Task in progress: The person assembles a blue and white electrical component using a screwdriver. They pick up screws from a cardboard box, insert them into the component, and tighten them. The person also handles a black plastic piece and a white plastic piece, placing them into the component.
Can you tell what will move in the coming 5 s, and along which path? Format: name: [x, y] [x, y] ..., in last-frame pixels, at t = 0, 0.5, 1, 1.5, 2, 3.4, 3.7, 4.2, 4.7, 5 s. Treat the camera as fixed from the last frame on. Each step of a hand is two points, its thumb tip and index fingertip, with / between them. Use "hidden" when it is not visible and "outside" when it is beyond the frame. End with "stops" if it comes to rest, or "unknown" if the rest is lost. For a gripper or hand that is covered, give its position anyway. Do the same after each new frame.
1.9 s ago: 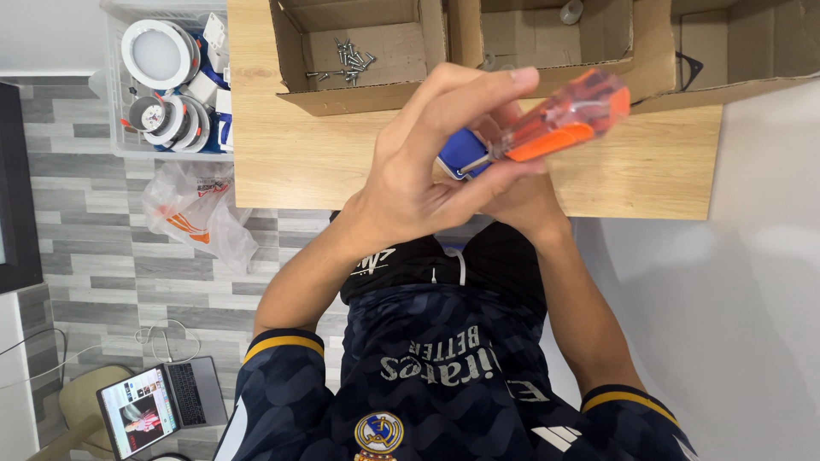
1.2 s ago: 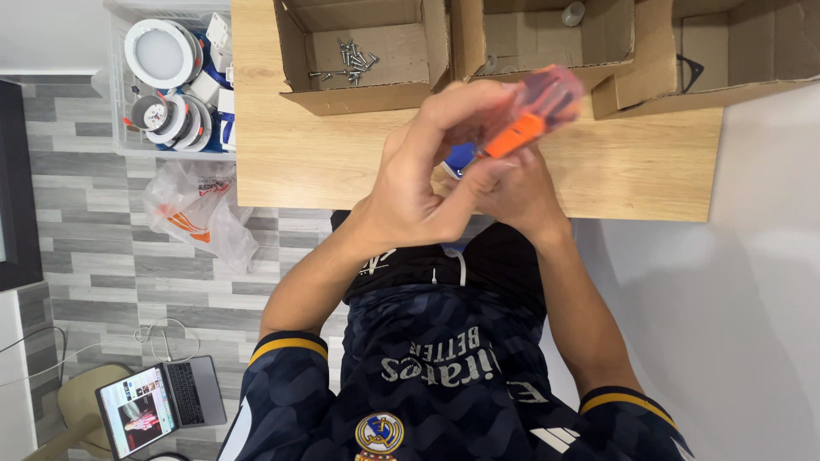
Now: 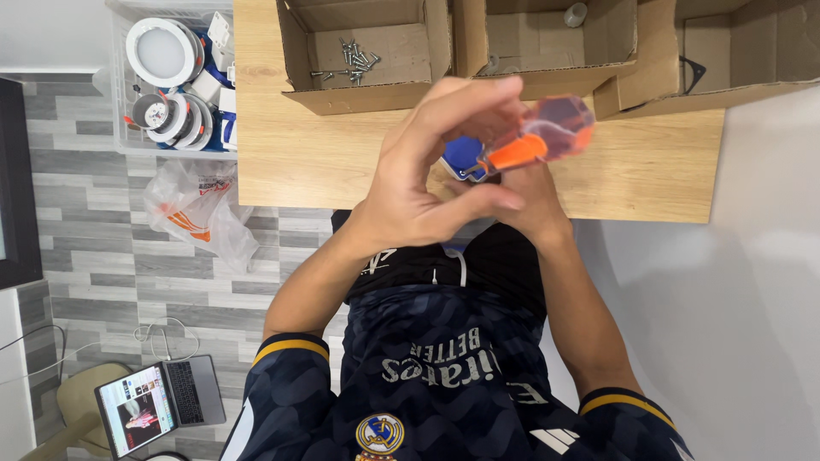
orange-handled screwdriver: [532, 141] [503, 125] [512, 132] [530, 122] [536, 172] [258, 4] [282, 18] [223, 84] [223, 169] [317, 186]
small metal screw: hidden hidden hidden hidden hidden hidden hidden [377, 3] [422, 109] [487, 172]
left hand: [515, 194]/[509, 91] [475, 167]/[497, 109] [492, 113]/[529, 139] [514, 175]/[513, 128] [508, 199]/[519, 152] [300, 25]/outside [321, 40]/[237, 29] [272, 96]/[85, 120] [240, 169]/[65, 197] [319, 190]/[187, 193]
right hand: [449, 184]/[467, 148] [458, 182]/[474, 167] [456, 183]/[477, 198] [452, 179]/[478, 161] [496, 165]/[509, 170] [450, 174]/[462, 116] [451, 173]/[462, 115] [452, 180]/[461, 121] [456, 190]/[476, 119] [494, 188]/[504, 151]

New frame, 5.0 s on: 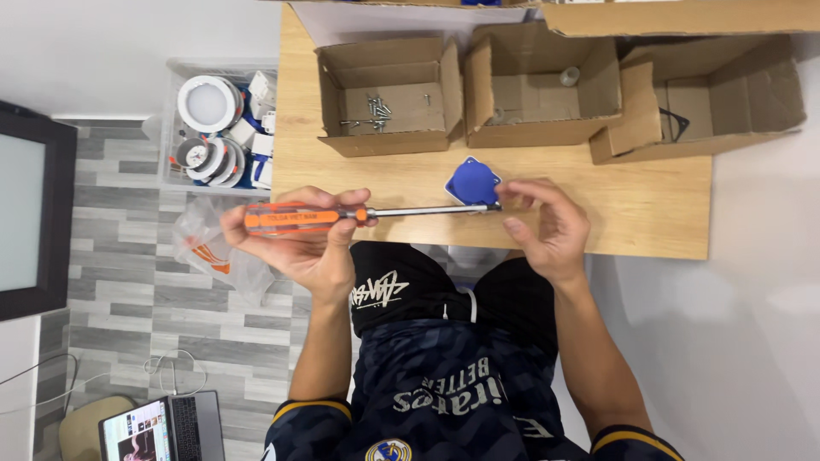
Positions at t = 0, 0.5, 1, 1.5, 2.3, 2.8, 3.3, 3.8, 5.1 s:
orange-handled screwdriver: [348, 215] [372, 234] [370, 236] [349, 248] [356, 195] [405, 176] [453, 144] [452, 130] [451, 132]
small metal screw: [496, 206] [508, 235] [493, 240] [481, 243] [439, 184] [442, 182] [442, 184] [441, 186] hidden
left hand: [350, 219]/[242, 217] [373, 237]/[278, 227] [368, 247]/[280, 226] [325, 269]/[243, 245] [390, 234]/[281, 188] [454, 218]/[375, 145] [482, 193]/[416, 90] [441, 163]/[429, 76] [486, 173]/[456, 74]
right hand: [503, 222]/[511, 191] [504, 250]/[512, 235] [495, 253]/[500, 244] [472, 268]/[483, 241] [462, 217]/[481, 171] stops

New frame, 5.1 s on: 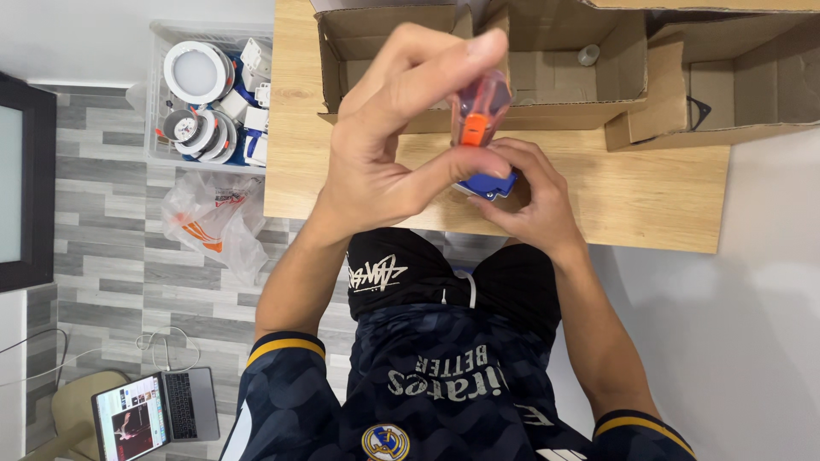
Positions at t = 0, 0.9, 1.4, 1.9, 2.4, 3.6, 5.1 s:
orange-handled screwdriver: [477, 118] [483, 117] [483, 122] [477, 131] [482, 150] [478, 121] [456, 103]
left hand: [512, 164]/[489, 51] [469, 137]/[494, 64] [499, 142]/[490, 67] [496, 168]/[495, 93] [509, 186]/[513, 101] [500, 167]/[480, 66] [488, 156]/[452, 73]

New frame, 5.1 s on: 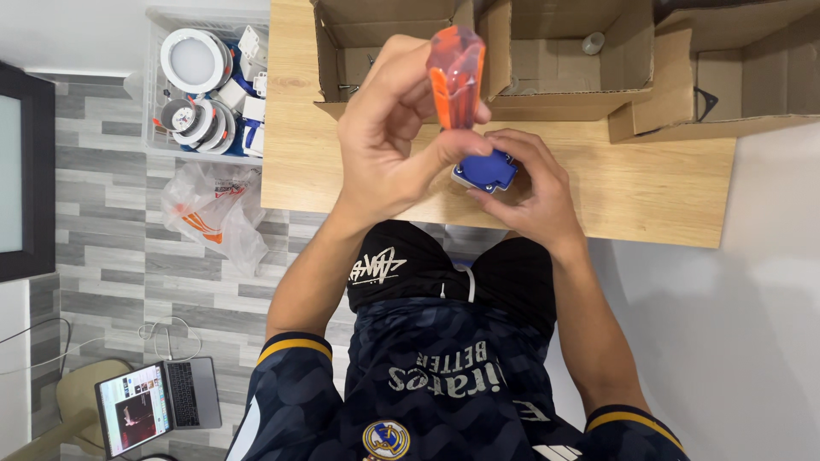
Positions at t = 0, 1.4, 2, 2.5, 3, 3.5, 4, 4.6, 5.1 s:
orange-handled screwdriver: [456, 92] [498, 115] [477, 108] [483, 85] [475, 90] [473, 86] [457, 77] [487, 97] [502, 128]
left hand: [489, 148]/[452, 60] [459, 141]/[483, 94] [462, 151]/[476, 112] [451, 123]/[474, 94] [446, 120]/[488, 116] [458, 137]/[463, 106] [436, 123]/[467, 92] [455, 129]/[488, 122] [479, 173]/[489, 128]

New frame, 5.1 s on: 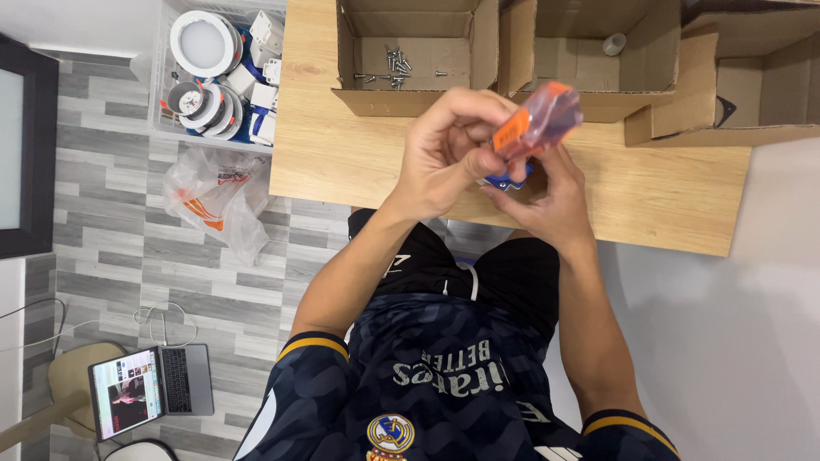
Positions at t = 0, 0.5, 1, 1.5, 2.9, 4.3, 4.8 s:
orange-handled screwdriver: [529, 125] [539, 114] [513, 191] [416, 176] [413, 193] stops
blue and white electrical socket box: [507, 175] [505, 170] [513, 164] [521, 156] [525, 178] [519, 169] [523, 171]
left hand: [502, 170]/[513, 125] [498, 128]/[545, 122] [470, 177]/[502, 133] [425, 189]/[427, 174] [516, 217]/[519, 167] [521, 195]/[507, 146] [511, 205]/[502, 174]
right hand: [486, 192]/[516, 148] [484, 191]/[510, 157] [491, 195]/[511, 152] [503, 186]/[548, 130] [561, 195]/[541, 142] [529, 195]/[536, 149] [527, 219]/[540, 146]

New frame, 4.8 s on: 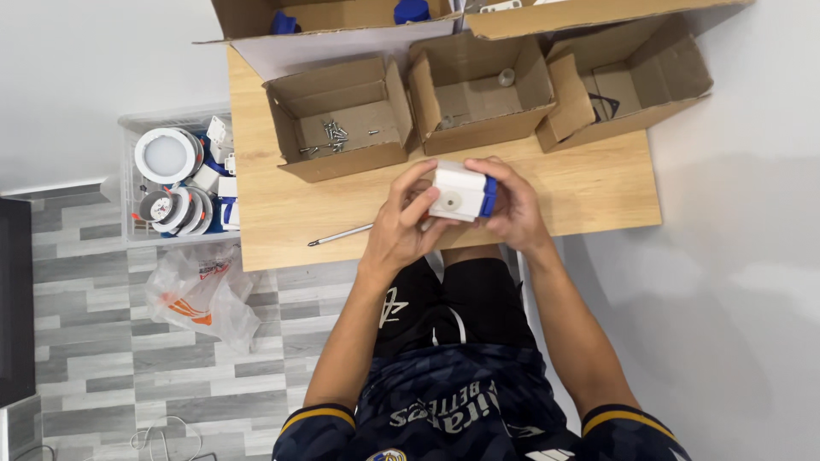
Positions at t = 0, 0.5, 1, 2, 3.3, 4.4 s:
blue and white electrical socket box: [463, 192] [460, 192] [459, 189] [451, 199] [146, 175] hidden
left hand: [460, 222]/[440, 197] [458, 232]/[442, 180] [454, 222]/[449, 201] [452, 231]/[435, 180] [154, 165]/[136, 158] outside/[290, 18]
right hand: [479, 232]/[474, 170] [469, 230]/[491, 154] [478, 209]/[482, 155] [462, 231]/[479, 179] [466, 236]/[458, 204] [456, 242]/[445, 220]

